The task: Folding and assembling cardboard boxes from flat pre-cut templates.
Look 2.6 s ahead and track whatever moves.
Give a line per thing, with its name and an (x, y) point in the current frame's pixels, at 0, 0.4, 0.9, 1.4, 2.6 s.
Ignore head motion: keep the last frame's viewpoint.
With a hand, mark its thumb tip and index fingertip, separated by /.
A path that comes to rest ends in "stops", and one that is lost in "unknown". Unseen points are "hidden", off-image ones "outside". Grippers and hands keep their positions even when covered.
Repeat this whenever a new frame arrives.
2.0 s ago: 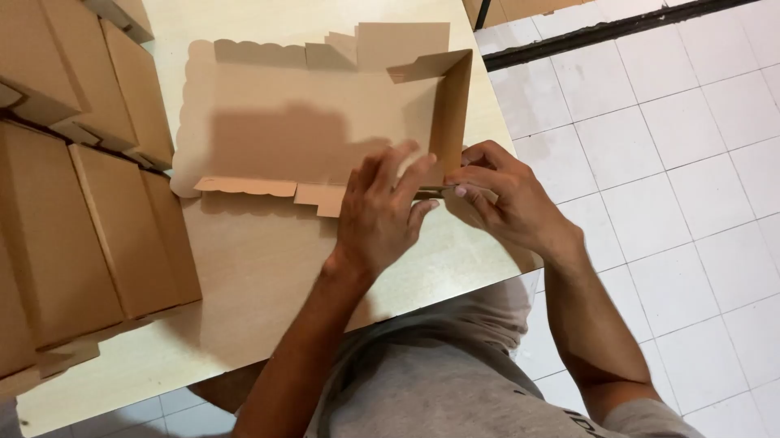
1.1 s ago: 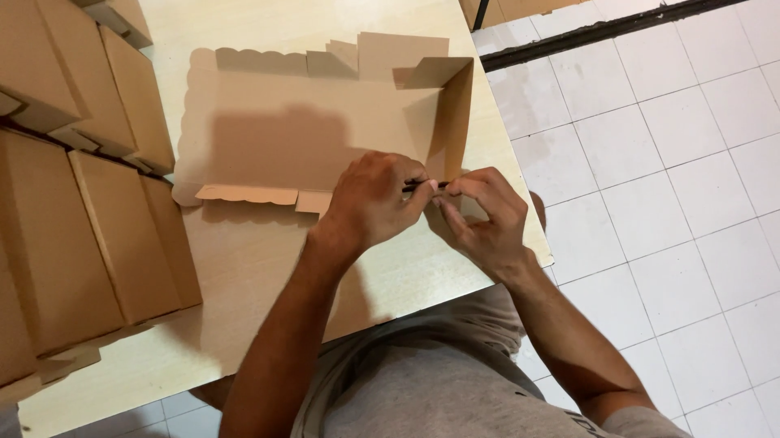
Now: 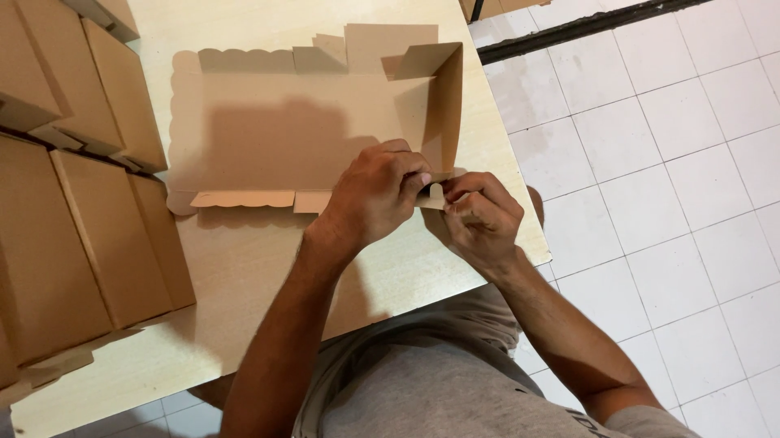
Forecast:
brown cardboard box template with scalloped lid: (318, 130) (319, 133) (318, 136) (318, 140) (320, 148)
left hand: (421, 173)/(418, 190) (425, 176)/(426, 188) (427, 176)/(421, 193) (428, 173)/(422, 194) (431, 192)/(434, 199)

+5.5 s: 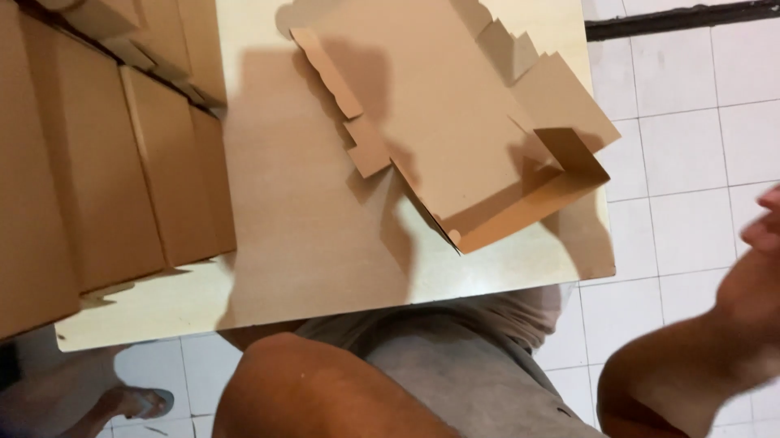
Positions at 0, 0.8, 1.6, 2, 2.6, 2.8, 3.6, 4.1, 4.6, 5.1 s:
brown cardboard box template with scalloped lid: (441, 103) (495, 107) (544, 114) (551, 124) (550, 112) (546, 113) (542, 102) (542, 99) (539, 100) (542, 115)
left hand: (559, 269)/(520, 199) (472, 255)/(483, 236) (461, 216)/(447, 190) (458, 194)/(448, 195) (465, 199)/(456, 202) (463, 198)/(457, 204) (467, 191)/(457, 199) (465, 194)/(455, 203) (467, 199)/(461, 215) (473, 208)/(471, 195)
right hand: outside/(750, 235) (625, 195)/(612, 154) (496, 249)/(483, 218) (494, 226)/(485, 213) (487, 218)/(480, 221) (485, 213)/(480, 229) (487, 201)/(486, 225) (483, 196)/(484, 224) (481, 195)/(489, 224) (469, 211)/(475, 213)

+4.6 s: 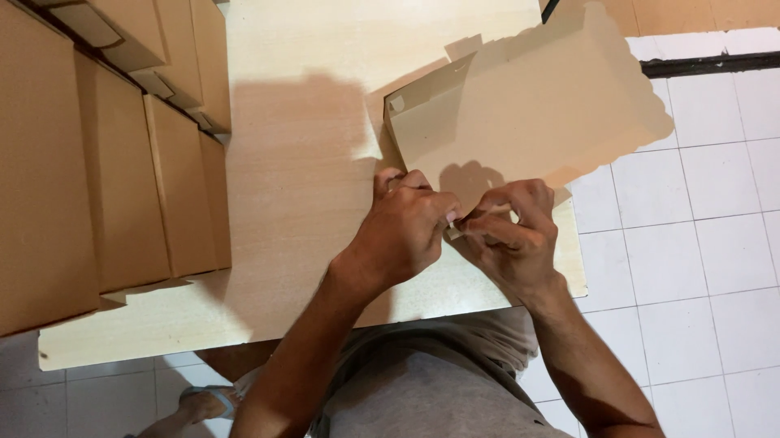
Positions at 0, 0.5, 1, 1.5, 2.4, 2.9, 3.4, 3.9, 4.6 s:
brown cardboard box template with scalloped lid: (509, 129) (513, 143) (514, 146) (514, 154) (512, 149) (508, 149) (511, 150) (515, 159) (493, 119)
left hand: (448, 216)/(442, 231) (453, 224)/(451, 213) (454, 234)/(458, 217) (435, 209)/(448, 186) (406, 227)/(401, 220) (417, 224)/(404, 224) (420, 227)/(419, 213) (420, 215)/(430, 225) (434, 231)/(449, 223)
right hand: (460, 211)/(467, 238) (449, 227)/(455, 228) (451, 232)/(457, 237) (448, 222)/(454, 238) (437, 223)/(424, 219) (446, 232)/(424, 213) (511, 253)/(527, 192) (535, 213)/(531, 212) (462, 205)/(458, 206)

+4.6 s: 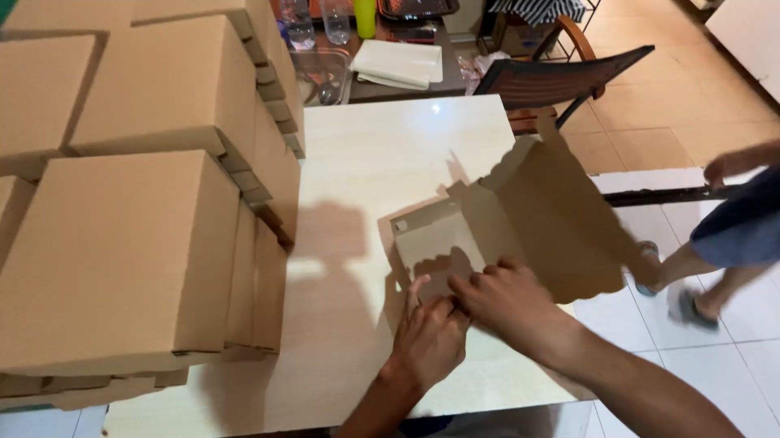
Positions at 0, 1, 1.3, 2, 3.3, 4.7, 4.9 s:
brown cardboard box template with scalloped lid: (494, 234) (506, 260) (481, 250) (470, 236) (446, 230) (437, 249) (436, 250)
left hand: (453, 322)/(466, 316) (447, 331)/(464, 340) (441, 333)/(466, 339) (460, 316)/(464, 319) (453, 284)/(458, 284) (450, 305)/(440, 319) (457, 310)/(445, 321)
right hand: (475, 300)/(472, 300) (545, 310)/(576, 274) (519, 285)/(531, 260) (498, 272)/(521, 283) (488, 306)/(484, 301) (464, 312)/(462, 328) (469, 319)/(471, 333)

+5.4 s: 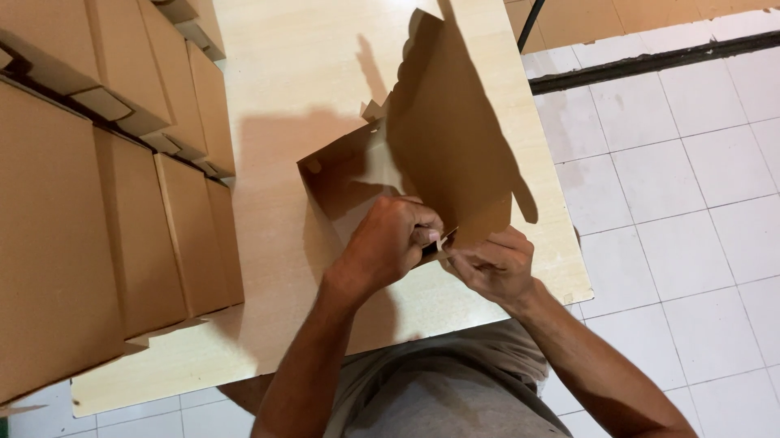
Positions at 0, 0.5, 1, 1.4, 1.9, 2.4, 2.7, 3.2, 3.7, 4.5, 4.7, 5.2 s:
brown cardboard box template with scalloped lid: (405, 168) (403, 168) (404, 169) (404, 172) (396, 179) (393, 184) (391, 186) (391, 189) (391, 191) (388, 194) (385, 195) (378, 198)
left hand: (437, 233)/(425, 249) (437, 231)/(430, 248) (434, 230)/(420, 248) (435, 232)/(425, 250) (438, 238)/(430, 240) (436, 243)/(435, 241) (434, 244)/(434, 247) (430, 242)/(426, 249) (432, 247)/(429, 253) stops
right hand: (452, 240)/(454, 261) (454, 244)/(454, 258) (455, 244)/(455, 256) (455, 242)/(456, 258) (453, 238)/(456, 259) (456, 245)/(462, 264) (453, 246)/(457, 264) (453, 242)/(460, 266) (455, 246)/(460, 273) (450, 253)/(452, 271) stops

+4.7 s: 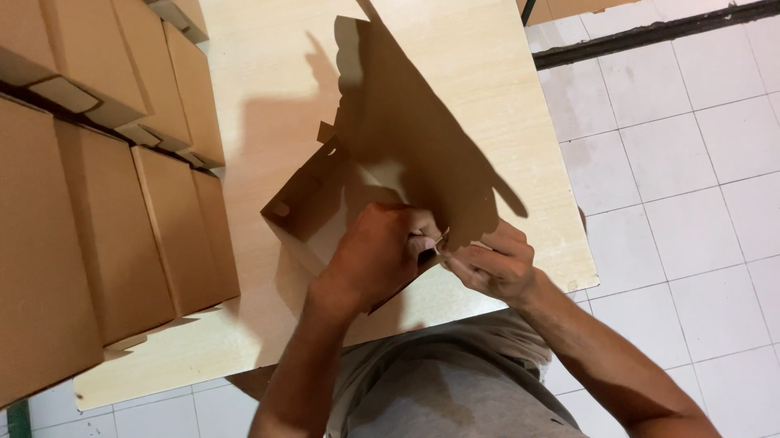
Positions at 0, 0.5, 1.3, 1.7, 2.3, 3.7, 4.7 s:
brown cardboard box template with scalloped lid: (380, 184) (373, 187) (373, 191) (373, 192) (375, 197) (368, 202) (369, 206)
right hand: (449, 240)/(449, 257) (447, 245)/(441, 251) (444, 246)/(439, 255) (445, 244)/(446, 263) (450, 250)/(453, 265) (443, 260)/(442, 271) (442, 244)/(427, 242)

